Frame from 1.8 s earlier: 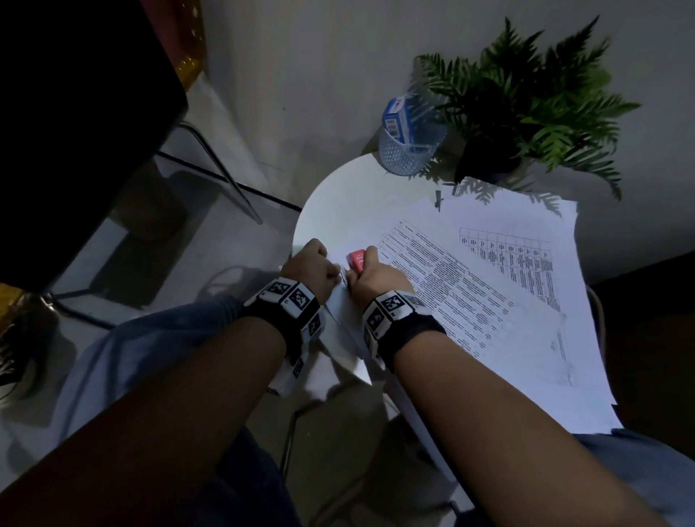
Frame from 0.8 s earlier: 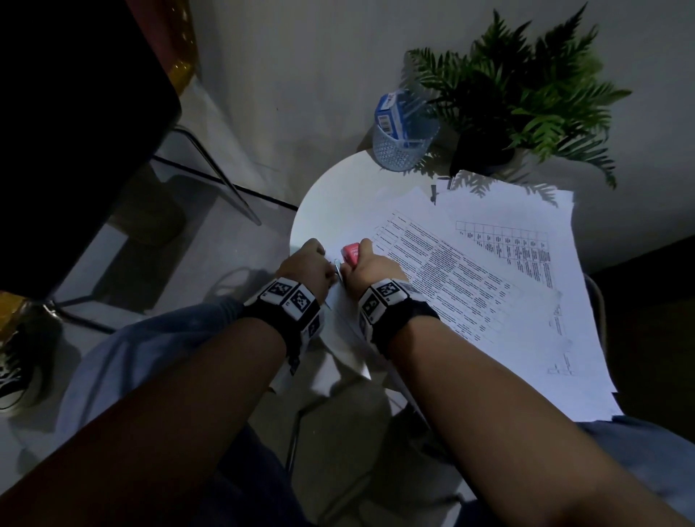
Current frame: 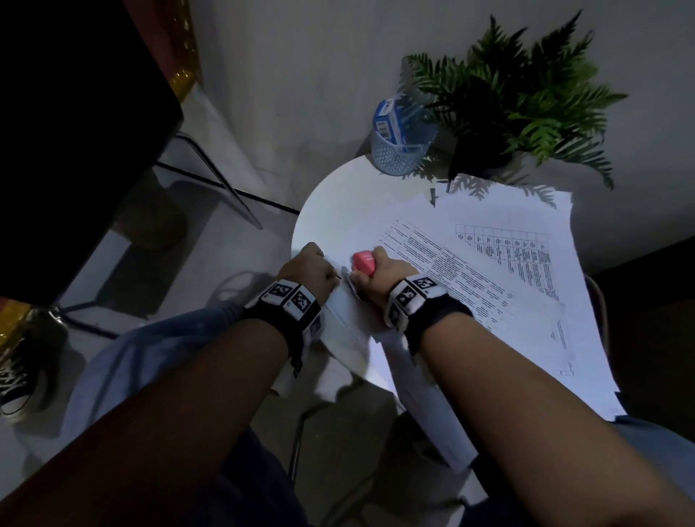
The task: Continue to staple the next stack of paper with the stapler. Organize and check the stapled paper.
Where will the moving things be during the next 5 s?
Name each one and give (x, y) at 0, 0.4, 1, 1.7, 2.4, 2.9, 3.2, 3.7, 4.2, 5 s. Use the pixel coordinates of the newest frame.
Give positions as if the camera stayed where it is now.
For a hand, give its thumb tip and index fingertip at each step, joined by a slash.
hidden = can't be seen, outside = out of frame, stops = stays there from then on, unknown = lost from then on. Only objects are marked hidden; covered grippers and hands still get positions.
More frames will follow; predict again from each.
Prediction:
red stapler: (364, 264) (509, 284) (602, 374) stops
stack of printed sheets marked I.T: (456, 299) (403, 306) (441, 343) (427, 378) (442, 385) (442, 378) (432, 371) (433, 386) (437, 380) (438, 365)
left hand: (336, 276)/(329, 277) (325, 256)/(329, 259) (382, 288)/(405, 297) (399, 278)/(391, 320) (398, 281)/(393, 317) (404, 278)/(385, 317) (409, 274)/(395, 300) (408, 274)/(396, 306) (416, 275)/(399, 308) (401, 259)/(396, 280)
right hand: (355, 273)/(374, 260) (494, 274)/(524, 276) (412, 274)/(407, 274) (413, 291)/(418, 292) (417, 295)/(426, 292) (427, 293)/(431, 299) (424, 289)/(430, 304) (428, 305)/(425, 298) (429, 284)/(435, 292) (436, 290)/(437, 285)

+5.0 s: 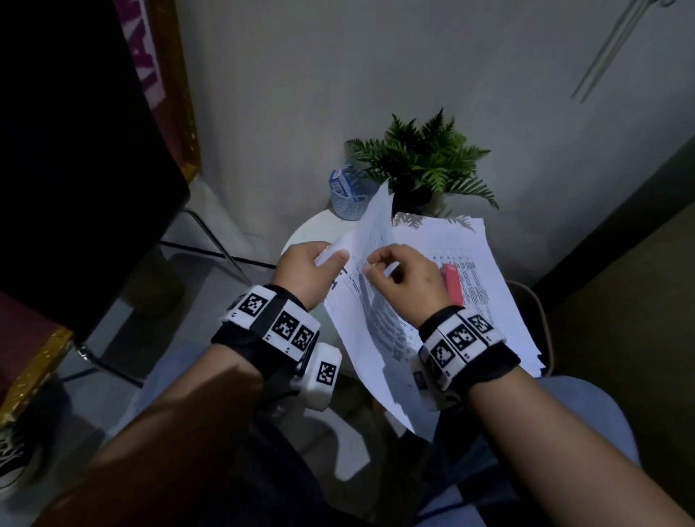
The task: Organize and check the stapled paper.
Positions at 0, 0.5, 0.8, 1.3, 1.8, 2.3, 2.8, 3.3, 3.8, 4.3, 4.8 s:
left hand: (343, 249)/(343, 265) (352, 259)/(350, 275) (351, 261)/(346, 281) (349, 259)/(342, 281) (359, 253)/(351, 271) (354, 243)/(352, 260) (358, 247)/(346, 264) (358, 245)/(349, 264) (359, 249)/(348, 273) (345, 248)/(346, 258) (329, 243)/(335, 235)
right hand: (368, 267)/(369, 265) (364, 265)/(367, 268) (364, 254)/(368, 263) (364, 265)/(365, 269) (367, 260)/(372, 274) (367, 252)/(368, 259) (376, 253)/(370, 260) (367, 254)/(367, 252) (371, 253)/(375, 261) (371, 237)/(372, 245) (486, 257)/(485, 264)

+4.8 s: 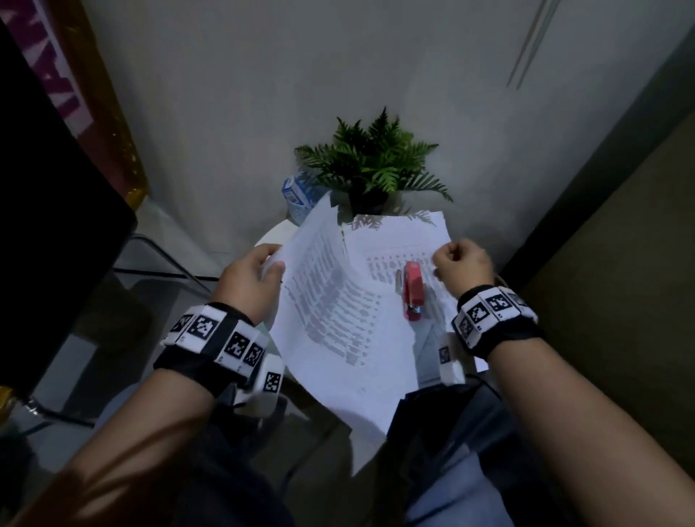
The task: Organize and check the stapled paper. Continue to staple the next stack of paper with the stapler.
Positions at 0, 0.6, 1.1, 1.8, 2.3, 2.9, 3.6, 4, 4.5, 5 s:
stack of printed sheets marked I.T: (340, 321) (343, 296) (301, 316) (300, 320) (296, 317) (299, 316) (300, 314) (303, 315) (299, 331) (304, 339)
left hand: (277, 260)/(284, 250) (276, 262)/(286, 259) (246, 271)/(245, 266) (264, 260)/(269, 261) (272, 256)/(274, 264) (282, 254)/(287, 255) (278, 240)/(283, 254) (281, 243)/(284, 255) (277, 247)/(278, 260) (281, 250)/(272, 269)
right hand: (441, 253)/(440, 262) (486, 237)/(484, 230) (332, 217)/(342, 224) (282, 250)/(289, 259) (284, 255)/(286, 261) (294, 257)/(294, 256) (291, 251)/(295, 262) (291, 256)/(298, 262) (282, 253)/(298, 264) (289, 259)/(291, 256)

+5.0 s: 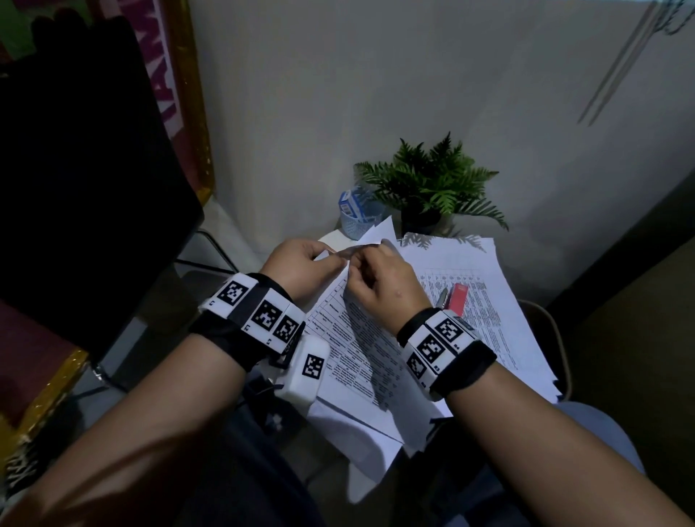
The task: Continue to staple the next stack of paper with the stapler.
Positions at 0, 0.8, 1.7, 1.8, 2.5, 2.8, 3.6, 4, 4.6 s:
stack of printed sheets marked I.T: (359, 346) (363, 343) (363, 331) (362, 331) (363, 337) (364, 336) (358, 322) stops
left hand: (347, 258)/(337, 275) (345, 253)/(349, 271) (347, 242)/(350, 255) (349, 243)/(352, 255) (349, 249)/(346, 259) (352, 246)/(350, 258) (343, 239)/(343, 247) (354, 255)/(360, 246) (344, 258)/(354, 239)

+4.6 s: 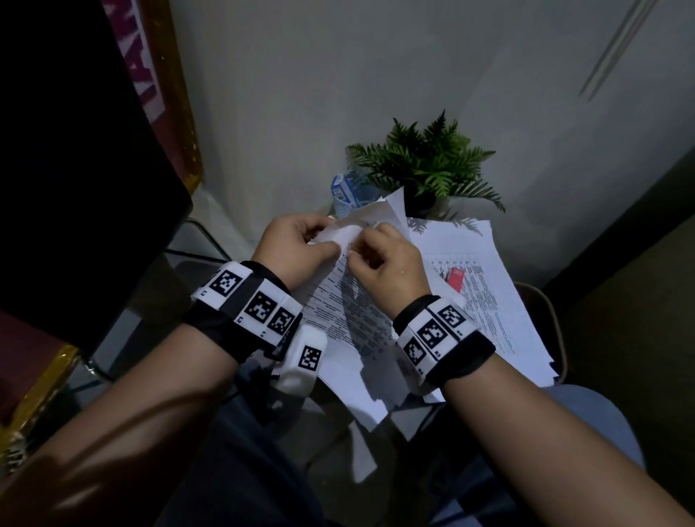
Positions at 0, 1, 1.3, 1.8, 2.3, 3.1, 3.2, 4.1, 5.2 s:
stack of printed sheets marked I.T: (355, 311) (350, 312) (349, 320) (357, 316) (379, 294) (374, 262) (363, 245) (378, 236) (364, 257)
left hand: (335, 245)/(345, 224) (343, 255)/(350, 258) (345, 250)/(347, 248) (331, 238)/(331, 236) (335, 216)/(323, 212) (354, 182)/(363, 171) (316, 166)/(299, 118) (328, 221)/(312, 204) (273, 252)/(252, 233)
right hand: (351, 254)/(354, 257) (358, 258)/(364, 259) (353, 263)/(355, 265) (379, 246)/(381, 251) (589, 244)/(586, 251) (398, 219)/(405, 211) (409, 208)/(422, 201) (423, 209)/(454, 192) (447, 241)/(455, 229)

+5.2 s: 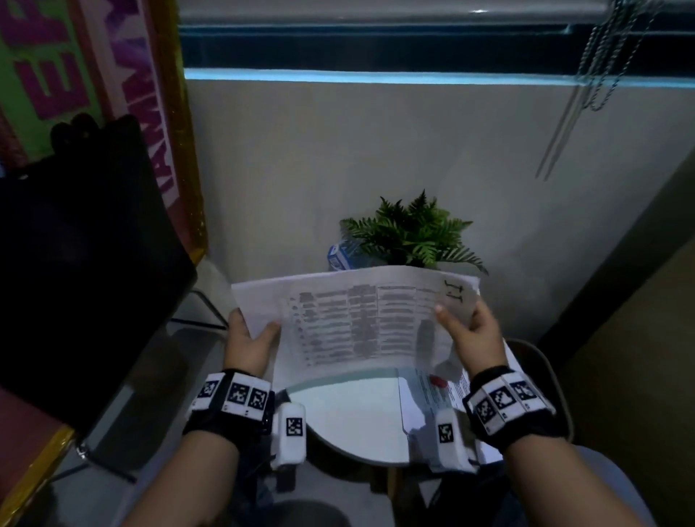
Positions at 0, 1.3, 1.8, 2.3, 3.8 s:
red stapler: (438, 381) (442, 358) (446, 348) (415, 292) (459, 366)
stack of printed sheets marked I.T: (362, 326) (355, 368) (353, 375) (352, 377) (397, 362)
left hand: (276, 324)/(257, 306) (367, 313)/(376, 307) (370, 320)/(378, 315) (376, 322)/(386, 318) (344, 331)/(339, 322)
right hand: (436, 309)/(443, 296) (436, 336)/(434, 324) (435, 338)/(460, 342) (405, 270)/(408, 282) (444, 332)/(442, 358)

